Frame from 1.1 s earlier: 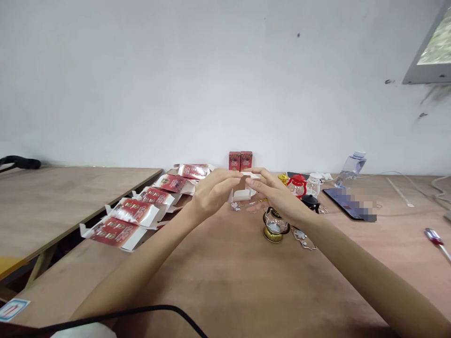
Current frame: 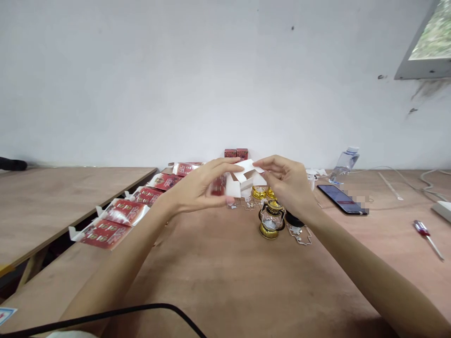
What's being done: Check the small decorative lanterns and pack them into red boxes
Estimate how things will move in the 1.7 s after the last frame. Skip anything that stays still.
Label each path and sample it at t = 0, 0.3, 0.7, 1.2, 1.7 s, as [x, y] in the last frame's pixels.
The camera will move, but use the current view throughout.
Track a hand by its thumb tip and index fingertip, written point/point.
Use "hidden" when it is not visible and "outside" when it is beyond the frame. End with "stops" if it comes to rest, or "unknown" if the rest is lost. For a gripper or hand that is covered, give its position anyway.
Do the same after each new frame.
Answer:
red and white cardboard lantern box: [237, 182] [235, 180] [228, 181] [226, 175] [234, 178]
left hand: [236, 199]/[247, 172] [238, 196]/[241, 178] [233, 193]/[235, 171] [231, 184]/[242, 169] [234, 179]/[240, 156]
right hand: [260, 173]/[252, 168] [261, 175]/[251, 181] [244, 187]/[242, 183] [244, 180]/[241, 182] [241, 182]/[260, 192]

